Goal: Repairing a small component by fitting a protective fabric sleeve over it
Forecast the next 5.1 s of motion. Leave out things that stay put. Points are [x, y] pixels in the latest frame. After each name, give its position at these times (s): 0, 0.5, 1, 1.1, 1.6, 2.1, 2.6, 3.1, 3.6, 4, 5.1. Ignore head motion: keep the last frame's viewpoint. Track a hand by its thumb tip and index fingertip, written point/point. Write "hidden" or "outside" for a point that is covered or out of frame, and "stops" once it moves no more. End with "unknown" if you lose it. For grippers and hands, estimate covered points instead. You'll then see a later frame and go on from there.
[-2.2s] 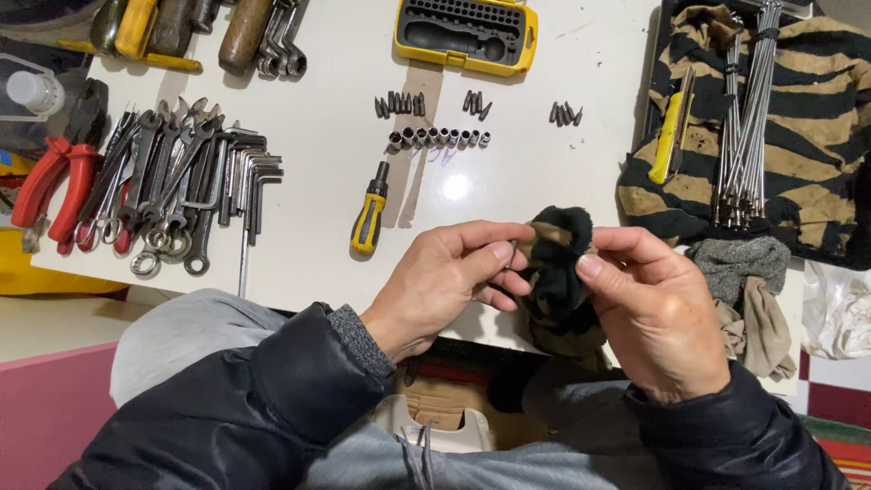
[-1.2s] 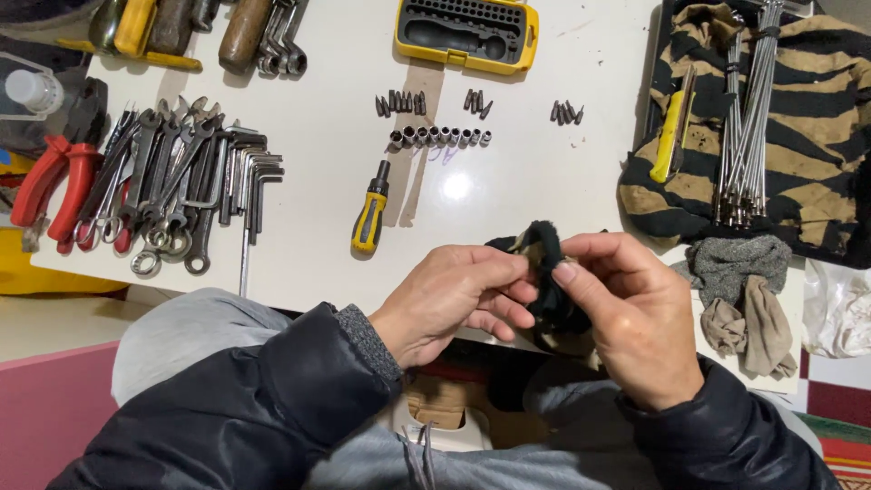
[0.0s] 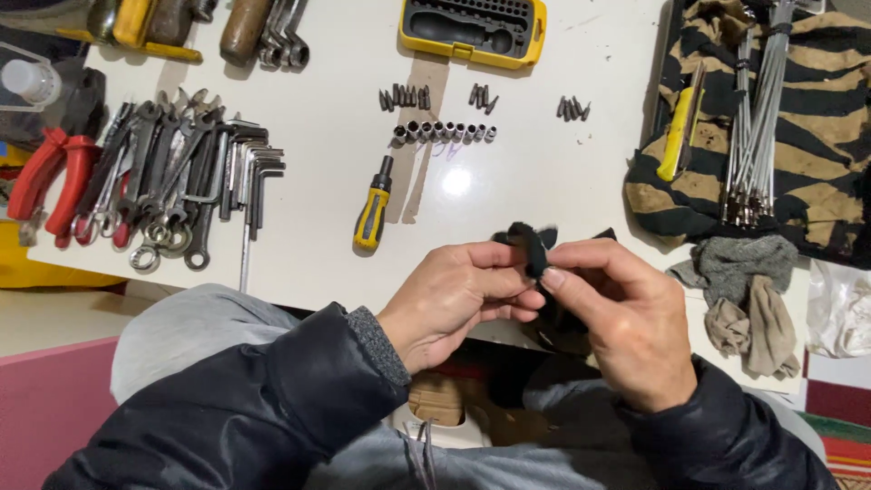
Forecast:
black and tan striped cloth: [544, 279] [543, 273] [545, 272] [548, 274] [547, 274] [539, 263] [536, 265] [536, 263] [542, 263] [555, 268] [554, 267]
left hand: [532, 281]/[547, 264] [532, 276]/[541, 262] [535, 276]/[549, 263] [537, 276]/[548, 264] [540, 276]/[552, 260] [539, 277]/[546, 272] [537, 281]/[548, 275] [540, 276]/[550, 274] [544, 272]/[552, 276] [549, 262]/[562, 258] [547, 274]/[560, 270]
right hand: [551, 278]/[550, 260] [558, 274]/[554, 259] [557, 281]/[555, 264] [562, 269]/[560, 255] [563, 268]/[559, 258] [563, 266]/[558, 252] [559, 273]/[558, 260] [559, 274]/[558, 261] [563, 269]/[565, 252] [570, 270]/[570, 246] [565, 262]/[567, 244]

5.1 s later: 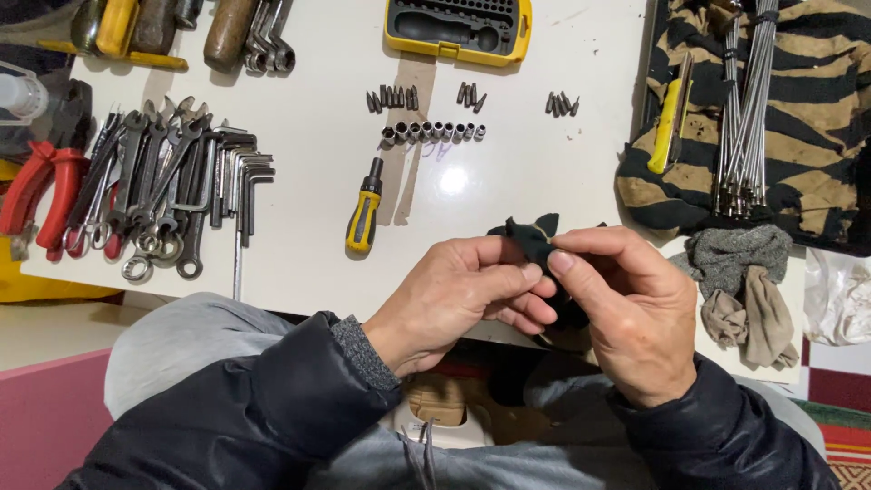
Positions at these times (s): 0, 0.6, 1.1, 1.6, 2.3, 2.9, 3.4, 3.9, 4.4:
black and tan striped cloth: [547, 267] [562, 279] [565, 276] [565, 279] [555, 277] [542, 263] [566, 281] [550, 277] [557, 284]
left hand: [540, 274]/[553, 270] [536, 271]/[544, 272] [536, 271]/[544, 267] [530, 268]/[542, 264] [529, 260]/[540, 270] [529, 263]/[544, 260] [542, 278]/[551, 272] stops
right hand: [558, 261]/[559, 243] [575, 252]/[579, 239] [583, 247]/[590, 231] [586, 246]/[593, 223] [575, 268]/[567, 247] [569, 269]/[566, 241] [585, 246]/[585, 234] [559, 261]/[556, 249] [566, 253]/[564, 252]

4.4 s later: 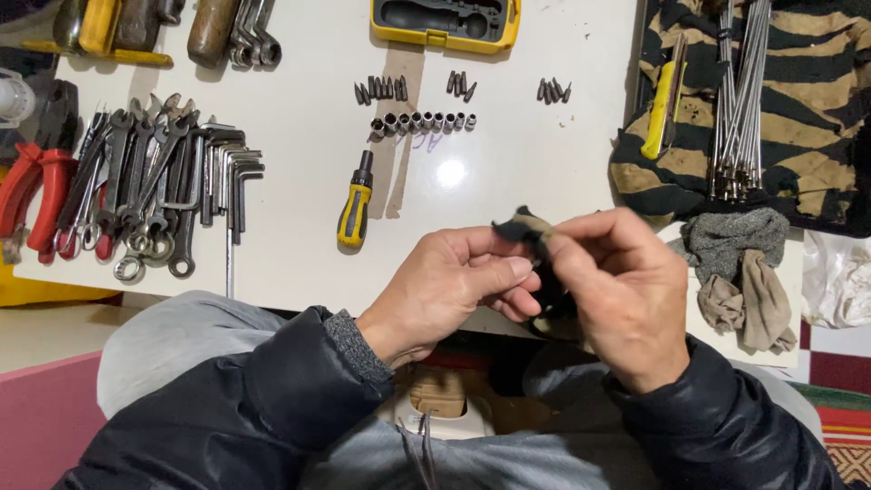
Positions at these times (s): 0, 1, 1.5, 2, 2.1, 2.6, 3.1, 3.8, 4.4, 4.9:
small metal screwdriver bit: hidden [540, 258] [518, 239] [514, 233] [515, 233] hidden hidden hidden hidden hidden
thin wooden toothpick: hidden [572, 212] [669, 314] stops
left hand: [529, 268]/[540, 256] [526, 264]/[544, 257] [502, 241]/[524, 233] [501, 240]/[515, 231] [502, 239]/[517, 232] [520, 261]/[521, 260] [526, 269]/[526, 263] [517, 259]/[531, 245] [520, 264]/[533, 252] [518, 256]/[533, 259]
right hand: [557, 241]/[555, 240] [576, 219]/[582, 213] [526, 266]/[523, 252] [576, 233]/[575, 219] [582, 230]/[583, 213] [551, 245]/[552, 231] [543, 247]/[541, 242] [566, 233]/[566, 221] [574, 249]/[564, 228] [571, 250]/[556, 232]

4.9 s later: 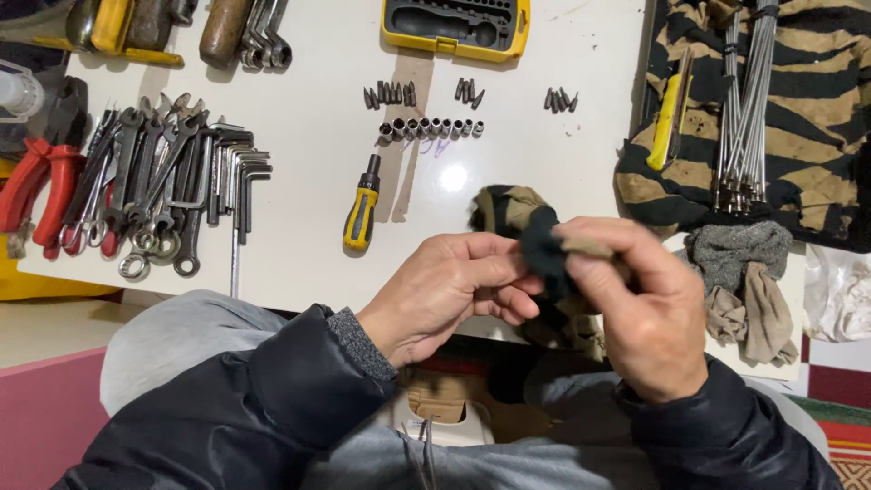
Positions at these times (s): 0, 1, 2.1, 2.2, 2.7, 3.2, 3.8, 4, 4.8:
black and tan striped cloth: [547, 265] [553, 277] [551, 312] [547, 311] [531, 306] [525, 307] [536, 306] [536, 312] [531, 316]
left hand: [526, 261]/[541, 264] [531, 261]/[536, 271] [527, 281]/[517, 287] [528, 277]/[519, 281] [506, 279]/[493, 294] [512, 284]/[503, 293] [506, 283]/[492, 293] [517, 272]/[499, 296] [516, 279]/[508, 299]
right hand: [579, 257]/[564, 239] [572, 256]/[560, 234] [549, 271]/[550, 271] [550, 273]/[550, 268] [546, 294]/[541, 277] [549, 295]/[535, 282] [541, 286]/[528, 265] [536, 293]/[537, 281] [545, 300]/[546, 293]

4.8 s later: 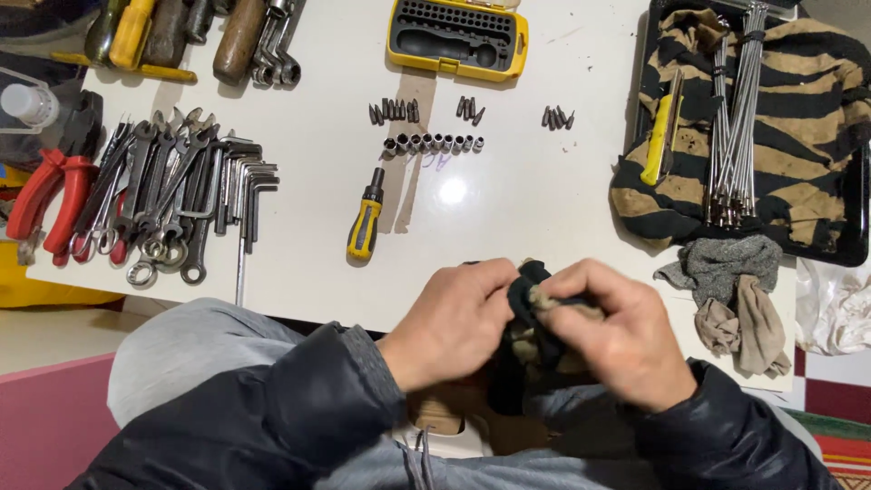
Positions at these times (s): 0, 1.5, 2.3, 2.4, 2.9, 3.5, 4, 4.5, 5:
black and tan striped cloth: [531, 327] [537, 319] [543, 322] [543, 315] [522, 307] [535, 312] [527, 310] [530, 314] [525, 302]
left hand: [516, 291]/[509, 310] [518, 286]/[508, 300] [514, 283]/[505, 295] [522, 277]/[507, 290] [500, 266]/[502, 288] [519, 271]/[509, 294] [514, 274]/[510, 301] [504, 285]/[502, 303] [528, 260]/[514, 293]
right hand: [544, 311]/[545, 305] [546, 301]/[547, 292] [547, 297]/[554, 286] [550, 285]/[559, 279] [541, 283]/[527, 263] [548, 282]/[536, 279] [544, 288]/[530, 274] [544, 290]/[534, 288] [543, 278]/[534, 288]

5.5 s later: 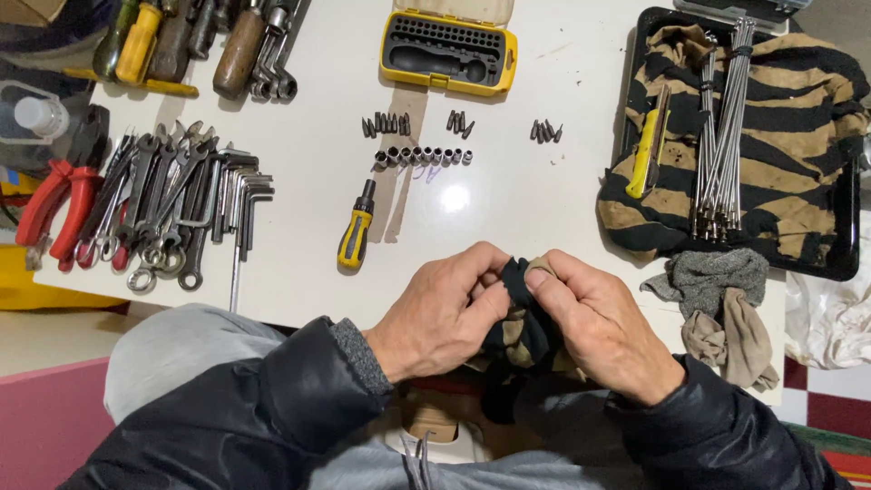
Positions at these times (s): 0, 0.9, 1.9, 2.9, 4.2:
black and tan striped cloth: [523, 320] [507, 309] [528, 298] [520, 297] [539, 298]
left hand: [501, 289]/[504, 290] [503, 262]/[495, 291] [510, 265]/[506, 288] [506, 260]/[504, 290] [511, 268]/[512, 294]
right hand: [532, 276]/[544, 307] [526, 277]/[512, 268] [550, 260]/[556, 242] [530, 271]/[528, 253] [562, 261]/[571, 240]

